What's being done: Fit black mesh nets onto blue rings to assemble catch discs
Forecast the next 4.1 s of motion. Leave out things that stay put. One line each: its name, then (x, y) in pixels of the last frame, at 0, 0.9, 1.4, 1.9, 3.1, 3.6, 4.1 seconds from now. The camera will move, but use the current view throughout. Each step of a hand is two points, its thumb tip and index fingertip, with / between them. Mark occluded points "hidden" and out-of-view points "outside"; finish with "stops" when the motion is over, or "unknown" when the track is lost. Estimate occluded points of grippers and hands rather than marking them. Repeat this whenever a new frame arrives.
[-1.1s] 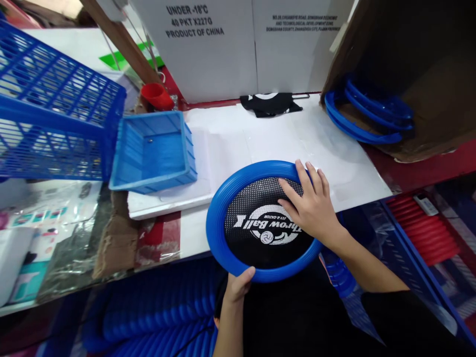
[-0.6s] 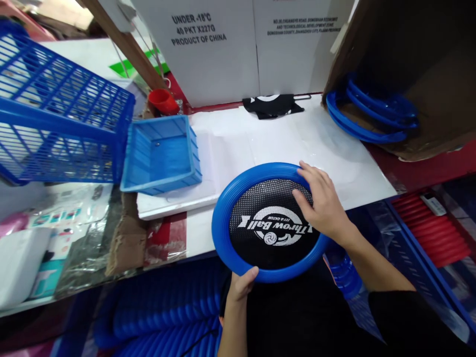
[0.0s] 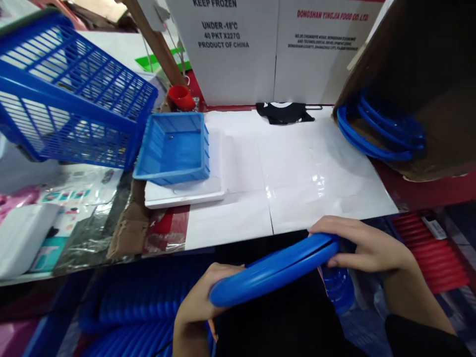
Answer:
blue catch disc with black mesh: (274, 270) (286, 280) (280, 287) (276, 284) (282, 275) (292, 276) (294, 279)
left hand: (238, 307)/(245, 287) (261, 303)/(267, 266) (262, 309)/(270, 277) (252, 310)/(260, 271) (238, 292)/(247, 268) (296, 294)/(296, 263) (280, 307)/(284, 270)
right hand: (323, 263)/(305, 234) (313, 291)/(304, 272) (300, 308)/(288, 270) (306, 283)/(295, 265) (320, 276)/(307, 253) (312, 282)/(306, 264) (321, 292)/(311, 270)

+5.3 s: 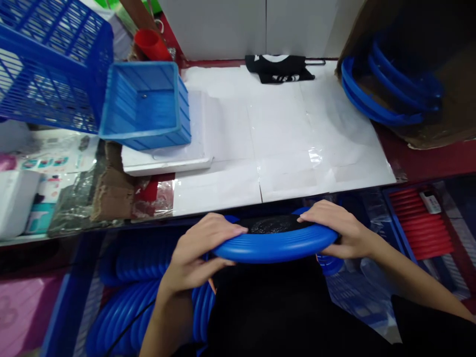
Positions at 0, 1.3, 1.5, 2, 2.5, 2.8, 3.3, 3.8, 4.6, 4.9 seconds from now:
blue catch disc with black mesh: (274, 238) (266, 246) (267, 252) (265, 246) (272, 242) (268, 243) (258, 248) (248, 251) (268, 242) (279, 239)
left hand: (237, 262)/(245, 232) (247, 285)/(255, 251) (232, 282)/(239, 246) (240, 266)/(240, 245) (266, 263)/(271, 237) (268, 266)/(271, 243) (245, 278)/(248, 247) (244, 281)/(244, 253) (246, 268)/(243, 228) (246, 255)/(247, 226)
right hand: (312, 250)/(299, 221) (298, 266)/(289, 237) (308, 269)/(297, 236) (293, 274)/(283, 233) (287, 262)/(283, 238) (289, 266)/(286, 243) (288, 274)/(275, 237) (274, 278)/(268, 245) (303, 254)/(292, 218) (308, 246)/(301, 215)

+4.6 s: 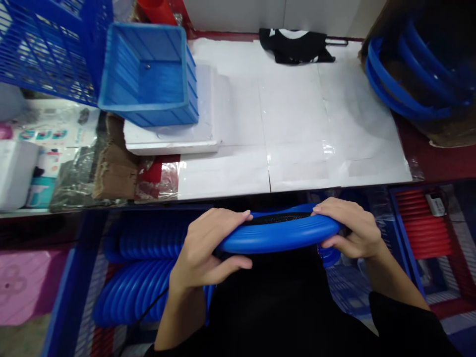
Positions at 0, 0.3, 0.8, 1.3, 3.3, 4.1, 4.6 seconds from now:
blue catch disc with black mesh: (279, 231) (292, 229) (289, 216) (291, 228) (271, 256) (229, 280) outside
left hand: (254, 256)/(253, 215) (256, 243)/(257, 214) (232, 233)/(239, 207) (273, 234)/(279, 217) (205, 253)/(209, 244) (193, 308)/(209, 292) outside
right hand: (315, 246)/(306, 208) (322, 238)/(318, 205) (342, 231)/(328, 205) (310, 242)/(303, 215) (367, 194)/(324, 185) (235, 279)/(226, 248) outside/(70, 343)

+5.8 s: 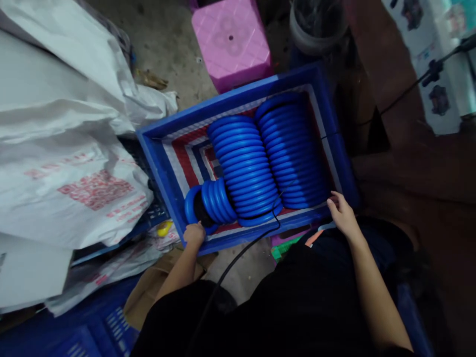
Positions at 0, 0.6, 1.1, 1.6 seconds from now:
blue catch disc with black mesh: (199, 211) (203, 207) (201, 205) (206, 203)
right hand: (327, 200)/(328, 192) (320, 204)/(316, 201) (319, 201)/(316, 200) (313, 198)/(314, 200)

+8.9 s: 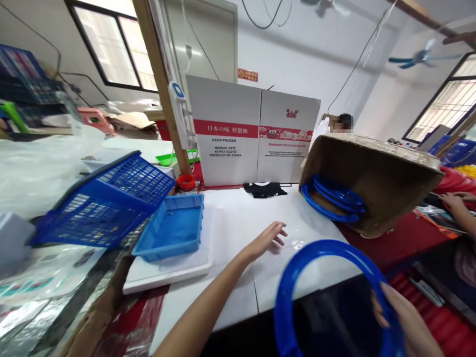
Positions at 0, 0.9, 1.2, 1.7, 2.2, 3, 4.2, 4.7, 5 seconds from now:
blue plastic ring: hidden (271, 264) (268, 262) (264, 264) (265, 253) (268, 255) (264, 263) (264, 260) (273, 268)
black mesh net with white logo: (265, 189) (265, 189) (265, 190) (270, 193) (273, 207) (265, 250) (260, 251) (261, 252) (266, 258)
left hand: (285, 224)/(285, 228) (235, 238)/(248, 221) (232, 234)/(243, 221) (242, 234)/(240, 227) (258, 220)/(251, 204) (252, 238)/(258, 233) (277, 272)/(274, 240) (277, 279)/(278, 245) (279, 285)/(280, 249)

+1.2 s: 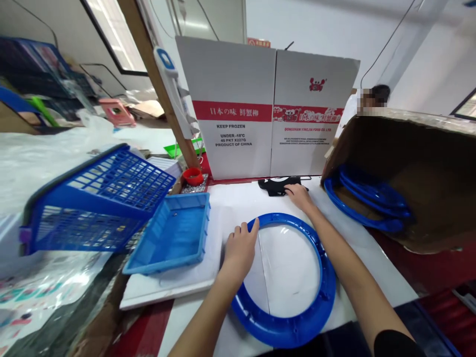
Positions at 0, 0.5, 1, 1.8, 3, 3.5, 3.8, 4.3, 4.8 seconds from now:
blue plastic ring: (283, 276) (277, 277) (281, 278) (284, 274) (279, 284) (279, 277) (290, 289) (289, 290) (282, 284)
black mesh net with white logo: (280, 185) (285, 191) (292, 219) (279, 265) (274, 264) (275, 267) (280, 274) (281, 274) (285, 277)
left hand: (241, 240)/(254, 223) (253, 239)/(251, 230) (273, 234)/(263, 208) (264, 246)/(271, 240) (293, 290)/(290, 248) (294, 299)/(294, 254) (296, 308)/(297, 260) (295, 318)/(301, 267) (296, 322)/(306, 272)
right hand: (283, 193)/(279, 193) (309, 173)/(306, 179) (295, 171)/(294, 178) (291, 238)/(289, 235) (301, 240)/(322, 251) (291, 229)/(286, 220) (281, 231)/(273, 231) (297, 238)/(296, 237) (300, 230)/(302, 226)

